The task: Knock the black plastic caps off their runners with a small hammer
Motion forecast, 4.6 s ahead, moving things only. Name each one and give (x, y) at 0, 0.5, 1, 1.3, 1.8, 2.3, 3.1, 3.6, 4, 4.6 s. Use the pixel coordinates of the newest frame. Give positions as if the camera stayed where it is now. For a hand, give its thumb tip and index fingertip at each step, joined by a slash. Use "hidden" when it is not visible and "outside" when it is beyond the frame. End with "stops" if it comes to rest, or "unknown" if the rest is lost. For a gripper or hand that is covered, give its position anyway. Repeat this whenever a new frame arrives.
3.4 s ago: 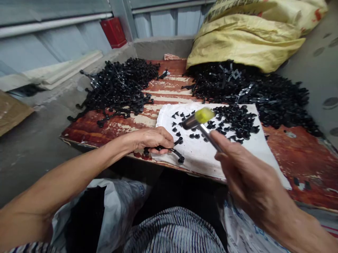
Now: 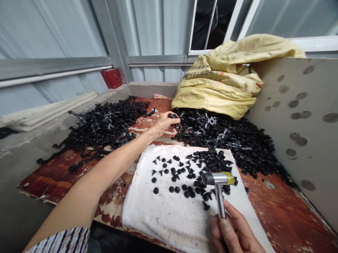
small hammer with yellow and black tips: hidden hidden (226, 201) (199, 207) (178, 218) (198, 221) (198, 219) (198, 219) (190, 217) (165, 194)
black plastic cross-linked runner: (173, 116) (174, 119) (172, 154) (171, 212) (151, 245) (128, 214) (135, 209) (136, 208) (137, 206) (138, 205)
left hand: (181, 121)/(177, 118) (180, 125)/(179, 121) (181, 162)/(178, 157) (178, 205)/(174, 193) (138, 227)/(153, 232) (147, 200)/(140, 207) (153, 195)/(145, 203) (154, 194)/(146, 203) (152, 193)/(146, 203) (151, 193)/(147, 203)

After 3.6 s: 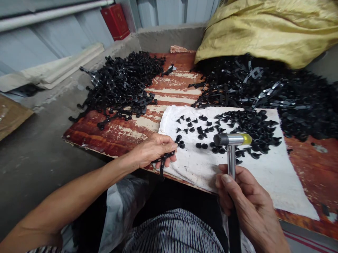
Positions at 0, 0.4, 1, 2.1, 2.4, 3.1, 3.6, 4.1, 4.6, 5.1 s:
small hammer with yellow and black tips: (232, 169) (222, 166) (196, 146) (200, 143) (216, 140) (196, 145) (213, 154) (220, 158) (219, 158) (220, 161)
black plastic cross-linked runner: (165, 156) (165, 155) (166, 154) (166, 156) (170, 162) (169, 157) (169, 136) stops
left hand: (182, 146)/(174, 153) (178, 146)/(174, 153) (178, 146)/(175, 153) (175, 150)/(171, 162) (180, 157)/(172, 170) (185, 157)/(175, 154) (173, 135)/(166, 132) (172, 136)/(166, 133) (173, 136)/(167, 132) (172, 136)/(169, 136)
right hand: (222, 172)/(218, 169) (220, 176)/(214, 164) (227, 173)/(201, 146) (227, 178)/(207, 148) (207, 156)/(206, 154) (182, 148)/(191, 156) (210, 158)/(211, 169) (216, 165)/(219, 173) (216, 164)/(217, 171) (227, 167)/(210, 162)

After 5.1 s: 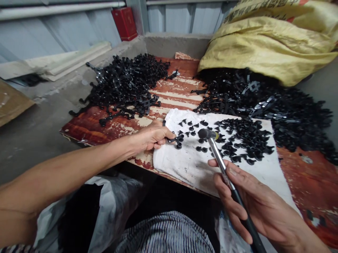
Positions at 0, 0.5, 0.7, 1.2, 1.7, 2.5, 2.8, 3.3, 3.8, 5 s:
small hammer with yellow and black tips: (221, 163) (212, 153) (210, 150) (205, 143) (200, 139) (195, 133) (194, 133) (211, 144) (215, 147) (214, 146)
black plastic cross-linked runner: (172, 138) (171, 140) (172, 138) (171, 138) (171, 139) (167, 145) (170, 144) (174, 142) stops

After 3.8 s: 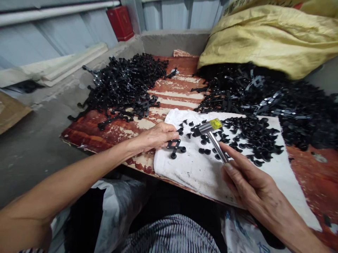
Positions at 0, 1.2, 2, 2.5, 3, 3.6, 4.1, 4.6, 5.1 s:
small hammer with yellow and black tips: (219, 149) (218, 148) (203, 130) (194, 133) (192, 133) (239, 145) (251, 159) (251, 164) (250, 165)
black plastic cross-linked runner: (174, 144) (175, 144) (174, 143) (173, 144) (173, 144) (201, 167) (199, 166) (196, 162) (197, 161)
left hand: (178, 135)/(176, 141) (178, 135)/(175, 141) (177, 136)/(173, 140) (177, 136)/(171, 141) (176, 137)/(169, 142) (189, 152)/(178, 164) (202, 160)/(198, 172) (205, 158)/(199, 164) (203, 157)/(200, 164)
right hand: (226, 166)/(217, 146) (226, 166)/(217, 145) (214, 152)/(201, 129) (215, 155)/(199, 131) (209, 153)/(197, 133) (220, 153)/(225, 162) (239, 170)/(233, 176) (243, 173)/(236, 180) (243, 173)/(238, 180)

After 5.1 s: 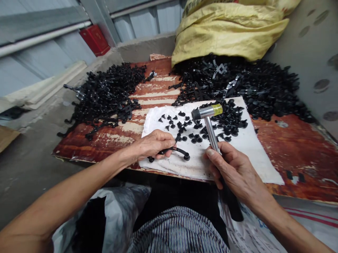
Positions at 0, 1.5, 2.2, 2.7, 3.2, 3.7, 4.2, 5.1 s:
small hammer with yellow and black tips: (213, 141) (189, 135) (195, 131) (198, 130) (189, 135) (246, 125) (240, 125) (216, 131)
black plastic cross-linked runner: (171, 148) (168, 147) (168, 149) (169, 148) (169, 148) (122, 103) hidden hidden
black plastic cross-linked runner: hidden hidden hidden hidden hidden hidden (180, 99) (196, 166)
left hand: (176, 143)/(173, 150) (177, 145)/(168, 150) (174, 144)/(165, 152) (174, 145)/(165, 151) (175, 145)/(166, 150) (119, 97)/(121, 102) (176, 104)/(180, 106) (183, 157)/(183, 162)
right hand: (206, 149)/(208, 157) (214, 160)/(195, 136) (219, 160)/(200, 130) (220, 164)/(201, 134) (219, 164)/(200, 137) (243, 135)/(238, 124) (237, 130)/(233, 130) (200, 143)/(207, 145)

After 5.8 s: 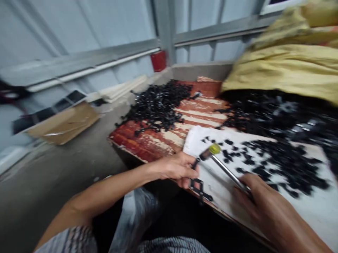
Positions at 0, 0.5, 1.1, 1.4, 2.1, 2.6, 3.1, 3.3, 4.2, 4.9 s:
small hammer with yellow and black tips: (228, 171) (212, 156) (284, 170) (298, 185) (298, 187) (298, 186) (297, 186) (297, 185) (276, 182) hidden
black plastic cross-linked runner: (199, 184) (186, 176) (214, 165) (222, 163) (223, 163) stops
left hand: (200, 177)/(194, 175) (187, 171)/(183, 168) (213, 160)/(211, 157) (219, 160)/(218, 157) stops
right hand: (235, 187)/(240, 195) (225, 170)/(224, 175) (262, 179)/(268, 184) (273, 189)/(280, 195) (275, 190)/(282, 194) (274, 191)/(281, 195) (275, 190)/(280, 194) (274, 190)/(279, 194) (281, 199)/(267, 187) unknown

